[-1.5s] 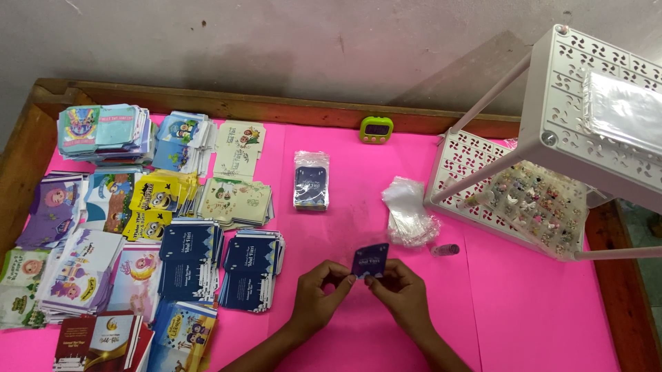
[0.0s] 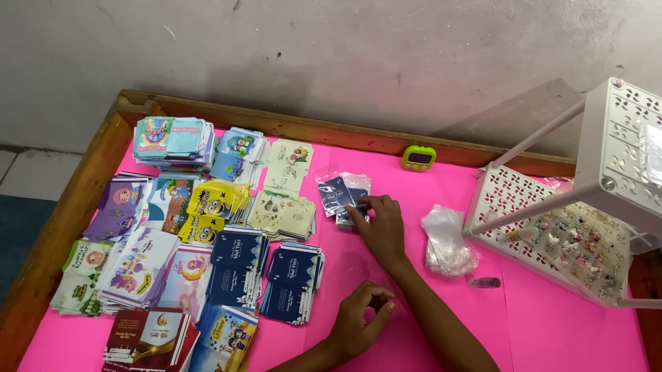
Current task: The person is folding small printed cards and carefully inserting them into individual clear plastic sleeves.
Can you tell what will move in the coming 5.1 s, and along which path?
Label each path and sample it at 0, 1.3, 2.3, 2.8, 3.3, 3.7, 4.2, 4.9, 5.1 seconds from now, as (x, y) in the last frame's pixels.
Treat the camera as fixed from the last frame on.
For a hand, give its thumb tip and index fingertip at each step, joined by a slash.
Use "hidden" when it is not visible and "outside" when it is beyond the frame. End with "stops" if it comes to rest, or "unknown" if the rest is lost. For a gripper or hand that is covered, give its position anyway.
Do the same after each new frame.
navy card in clear sleeve: (336, 195) (351, 200) (355, 203) stops
left hand: (391, 305)/(391, 299) (371, 266)/(364, 250) (358, 228)/(341, 204) (364, 231)/(342, 207) (364, 232)/(342, 207) (364, 235)/(348, 206) (429, 269)/(416, 240) (452, 248)/(439, 223) (451, 248)/(437, 224)
right hand: (350, 209)/(359, 202) (363, 221)/(375, 222) (370, 236)/(383, 205) (368, 231)/(380, 207) (367, 233)/(385, 208) (375, 250)/(391, 224) (542, 304)/(548, 293) (518, 258)/(477, 256) (523, 256)/(480, 250)

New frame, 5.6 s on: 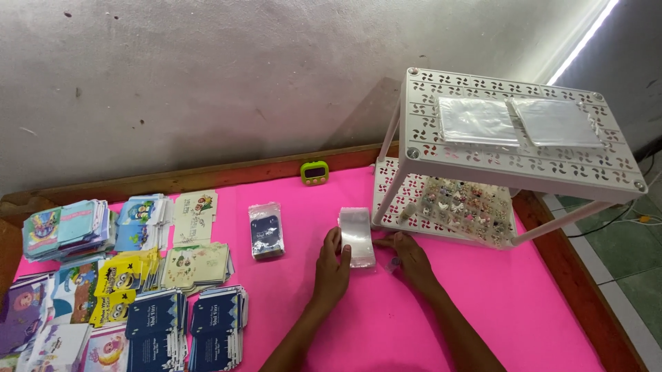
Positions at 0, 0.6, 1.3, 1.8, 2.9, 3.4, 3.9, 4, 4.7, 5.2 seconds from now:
left hand: (347, 247)/(335, 229) (362, 270)/(334, 238) (357, 269)/(351, 248) (359, 271)/(350, 249) (366, 268)/(342, 240) (358, 268)/(353, 250) (288, 281)/(284, 269) (255, 286)/(254, 276) (225, 306)/(231, 288) (228, 301)/(228, 290)
right hand: (398, 233)/(372, 240) (410, 231)/(381, 243) (404, 233)/(383, 239) (404, 233)/(379, 246) (401, 231)/(376, 242) (404, 231)/(372, 243) (462, 262)/(433, 268) (423, 289)/(400, 294) (306, 326)/(302, 322) (305, 328)/(301, 323)

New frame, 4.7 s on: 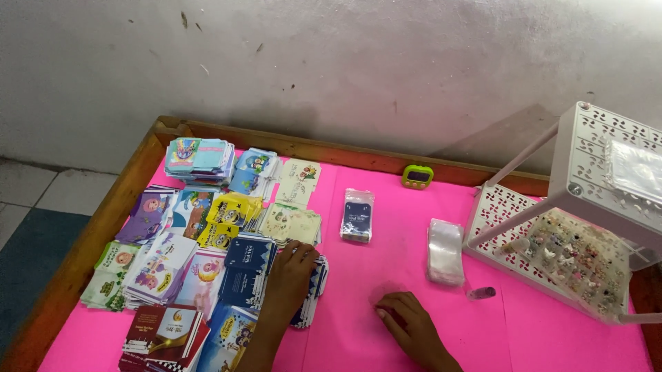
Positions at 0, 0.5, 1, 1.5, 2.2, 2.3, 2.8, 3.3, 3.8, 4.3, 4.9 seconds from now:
navy card with white back: (301, 284) (301, 284) (301, 284) (305, 284) (305, 284) (306, 281) (377, 278) (402, 289) stops
left hand: (308, 266)/(318, 252) (313, 263)/(316, 253) (313, 264)/(317, 253) (314, 262)/(316, 257) (312, 261)/(316, 249) (313, 258)/(317, 249) (373, 292)/(382, 286) (411, 321)/(406, 313) (332, 267)/(330, 254) (344, 266)/(342, 265) (418, 362)/(410, 362)
right hand: (381, 313)/(377, 308) (380, 314)/(376, 309) (379, 313)/(375, 308) (380, 314)/(375, 309) (380, 314)/(376, 308) (380, 314)/(376, 308) (403, 311)/(399, 302) (411, 304)/(407, 291) stops

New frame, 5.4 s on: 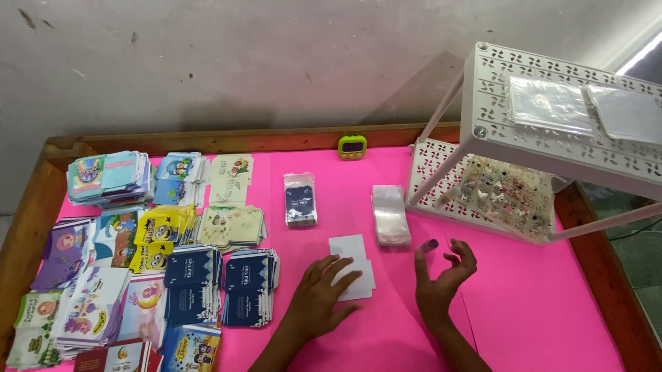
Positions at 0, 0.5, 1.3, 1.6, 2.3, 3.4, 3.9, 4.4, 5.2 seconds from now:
small translucent purple tube: (427, 247) (425, 248) (412, 255) (413, 255) (380, 286) (377, 282) (369, 270) (376, 275) (375, 295)
left hand: (362, 305)/(358, 273) (355, 294)/(357, 270) outside/(400, 321) (390, 341)/(399, 320) (351, 286)/(352, 268) (345, 287)/(355, 277) stops
right hand: (421, 253)/(455, 244) (420, 248)/(431, 244) (404, 260)/(413, 250) (405, 260)/(414, 251) (370, 287)/(375, 275) (370, 284)/(372, 277) (361, 272)/(362, 265) (366, 278)/(367, 269) (366, 298)/(368, 287)

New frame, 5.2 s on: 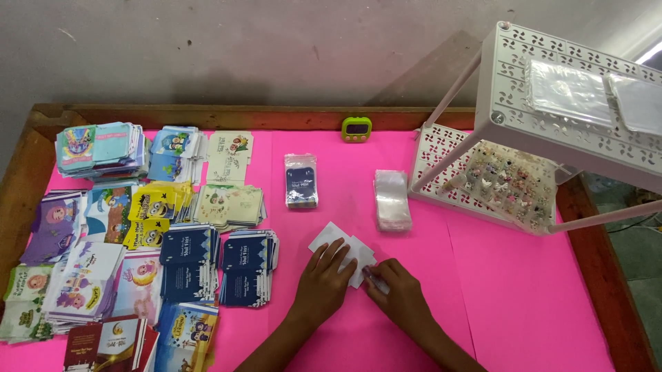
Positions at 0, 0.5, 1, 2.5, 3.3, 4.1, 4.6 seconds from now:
small translucent purple tube: (375, 279) (372, 254) (369, 251) (374, 284) (363, 248) (374, 282) (378, 271)
right hand: (366, 282)/(369, 271) (365, 256)/(368, 251) (362, 254)/(361, 244) (364, 287)/(365, 276) (356, 249)/(358, 242) (368, 285)/(368, 276) (369, 271)/(372, 265)

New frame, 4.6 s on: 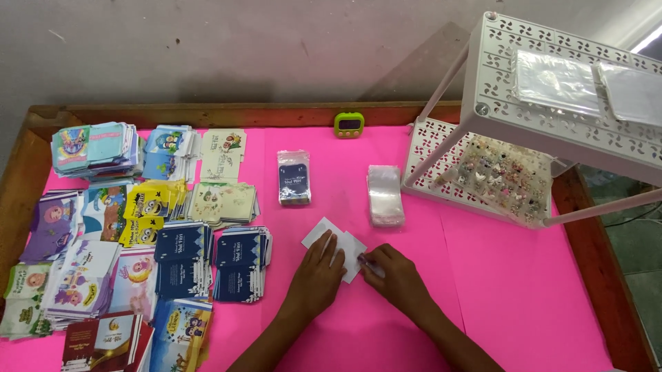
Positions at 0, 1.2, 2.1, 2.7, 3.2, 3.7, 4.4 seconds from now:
small translucent purple tube: (371, 267) (374, 262) (427, 233) stops
left hand: (342, 266)/(342, 251) (343, 268)/(345, 252) (353, 292)/(349, 264) (346, 274)/(341, 276) (346, 269)/(341, 268) (344, 271)/(344, 266) (339, 277)/(346, 276)
right hand: (362, 266)/(365, 260) (365, 261)/(368, 257) (418, 239)/(429, 228) (387, 276)/(387, 264) (361, 270)/(360, 266) stops

